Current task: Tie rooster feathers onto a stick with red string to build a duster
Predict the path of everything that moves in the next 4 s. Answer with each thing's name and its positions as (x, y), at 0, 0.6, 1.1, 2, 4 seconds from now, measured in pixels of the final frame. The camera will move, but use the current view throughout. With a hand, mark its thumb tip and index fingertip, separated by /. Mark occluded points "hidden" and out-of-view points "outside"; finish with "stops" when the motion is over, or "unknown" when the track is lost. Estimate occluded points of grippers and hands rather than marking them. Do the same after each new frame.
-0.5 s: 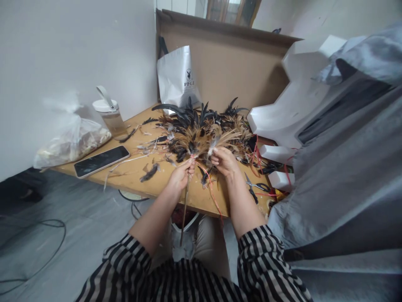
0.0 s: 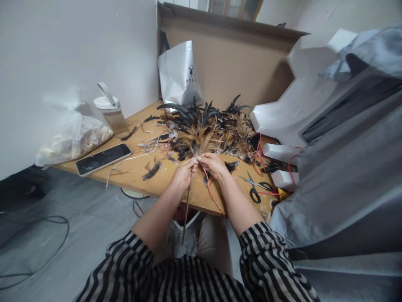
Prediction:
feather duster on a stick: (195, 149) (197, 149) (198, 148) (207, 196) (155, 144)
red string: (209, 189) (209, 189) (212, 190) (197, 178) (171, 231)
left hand: (197, 160)/(197, 159) (198, 161)/(199, 161) (199, 158)/(200, 161) (183, 197)/(190, 195) (148, 162)/(146, 158)
right hand: (197, 158)/(199, 160) (197, 159)/(200, 160) (197, 159)/(198, 162) (202, 168)/(202, 169) (232, 300)/(228, 278)

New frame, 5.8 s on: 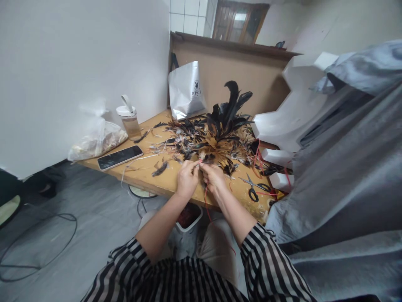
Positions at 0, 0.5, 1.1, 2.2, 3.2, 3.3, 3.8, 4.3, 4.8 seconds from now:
feather duster on a stick: (208, 150) (212, 150) (203, 142) (192, 142) (191, 141) (191, 142) (194, 142) (195, 143) (199, 145)
red string: (205, 193) (210, 193) (221, 192) (209, 179) stops
brown feather tuft: hidden hidden hidden (224, 152) (217, 146) (215, 144) (199, 147) stops
left hand: (198, 167)/(202, 163) (206, 164)/(204, 162) (202, 156)/(201, 159) (191, 157)/(191, 155) (191, 157)/(192, 156) (192, 157)/(192, 156) (195, 156)/(195, 156) (195, 157)/(197, 159) (199, 158)/(199, 160)
right hand: (200, 162)/(203, 167) (205, 159)/(211, 166) (200, 155)/(203, 161) (228, 153)/(227, 154) (218, 149)/(222, 149) (215, 147)/(218, 148) (196, 150)/(201, 153) (193, 152)/(198, 159) (198, 153)/(202, 158)

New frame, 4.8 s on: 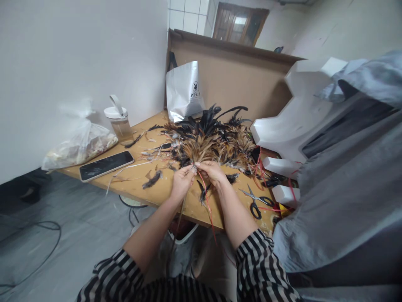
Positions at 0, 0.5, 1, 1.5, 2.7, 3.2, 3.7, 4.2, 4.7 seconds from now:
feather duster on a stick: (197, 154) (197, 155) (189, 149) (201, 174) (162, 163) (136, 131) (169, 154) (202, 148) (204, 143)
red string: (207, 198) (206, 199) (210, 202) (226, 222) (208, 220) (199, 227) (180, 243) (219, 241) (216, 207)
left hand: (197, 170)/(197, 171) (197, 169)/(197, 172) (186, 161)/(187, 160) (183, 180)/(192, 172) (148, 198)/(146, 202) (133, 157)/(130, 153) (160, 173)/(159, 176) (199, 165)/(198, 164) (201, 157)/(200, 154)
right hand: (195, 164)/(199, 169) (194, 165)/(198, 169) (192, 168)/(188, 171) (198, 171)/(195, 173) (213, 270)/(209, 271) unknown

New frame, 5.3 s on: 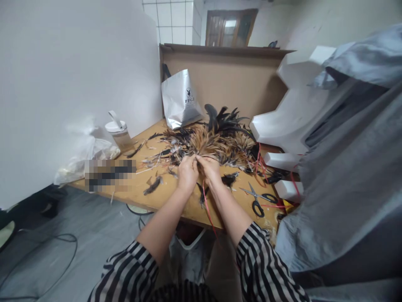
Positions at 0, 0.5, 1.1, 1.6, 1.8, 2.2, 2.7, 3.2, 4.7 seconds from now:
feather duster on a stick: (202, 146) (205, 146) (207, 145) (206, 146) (205, 144) (197, 142) (194, 141) (195, 141) (199, 144)
red string: (205, 200) (211, 199) (210, 180) (214, 174) stops
brown feather tuft: hidden hidden hidden hidden hidden hidden (220, 155) (217, 142) (234, 144)
left hand: (195, 161)/(198, 154) (203, 155)/(205, 158) (204, 157)/(205, 159) (203, 157)/(202, 161) (201, 156)/(200, 158) (194, 154)/(193, 153) (191, 154)/(191, 152) (194, 153)/(194, 152) (196, 154)/(197, 155)
right hand: (197, 155)/(197, 160) (204, 158)/(205, 161) (204, 157)/(203, 160) (203, 159)/(201, 160) (207, 156)/(206, 158) (226, 160)/(225, 162) (220, 162)/(218, 163) (216, 149)/(219, 152) (235, 147)/(232, 150)

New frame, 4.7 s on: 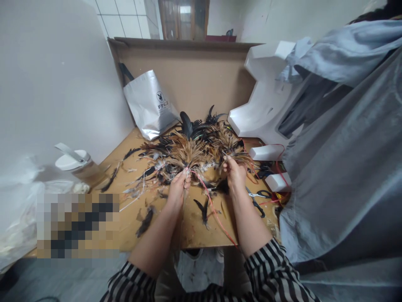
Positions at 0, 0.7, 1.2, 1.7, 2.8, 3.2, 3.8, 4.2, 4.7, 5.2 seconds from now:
brown feather tuft: (225, 153) (193, 164) (190, 171) (198, 161) (197, 164) (203, 162) (197, 164) (197, 164) hidden hidden
left hand: (188, 172)/(188, 172) (189, 173)/(190, 173) (191, 179)/(188, 180) (189, 172)/(190, 174) (191, 172)/(193, 174) (192, 173)/(193, 175) (191, 173)/(193, 175) (192, 174)/(193, 175) stops
right hand: (227, 157)/(224, 159) (190, 172)/(191, 170) (193, 181)/(190, 184) (202, 167)/(203, 169) (195, 171)/(201, 175) (199, 168)/(205, 174) (192, 175)/(196, 178) (193, 174)/(198, 177) stops

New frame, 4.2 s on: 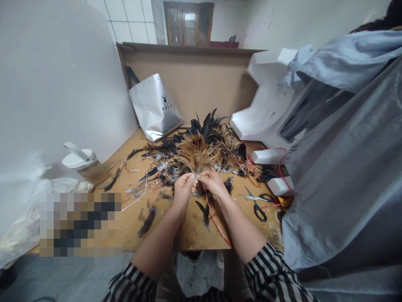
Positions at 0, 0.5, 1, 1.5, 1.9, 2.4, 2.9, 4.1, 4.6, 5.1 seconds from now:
feather duster on a stick: (196, 162) (195, 162) (196, 162) (197, 162) (195, 163) (198, 162) (201, 161) (194, 167) (198, 167) (190, 170)
red string: (210, 211) (210, 211) (210, 211) (210, 211) (210, 211) (225, 223) (236, 228) (226, 225) (223, 223) (222, 227)
left hand: (195, 175)/(196, 176) (195, 175)/(196, 176) (197, 176)/(198, 175) (197, 178)/(197, 174) (196, 178)/(195, 173) (197, 180)/(199, 172) (200, 184)/(200, 174) (198, 181)/(198, 186) (204, 184)/(202, 182) (195, 186)/(192, 188)
right hand: (196, 175)/(200, 179) (196, 174)/(200, 177) (196, 174)/(200, 177) (197, 175)/(204, 177) (195, 175)/(200, 179) (198, 175)/(200, 179) (200, 174)/(205, 182) (196, 179)/(197, 185) (199, 179)/(199, 182) (193, 184)/(194, 181)

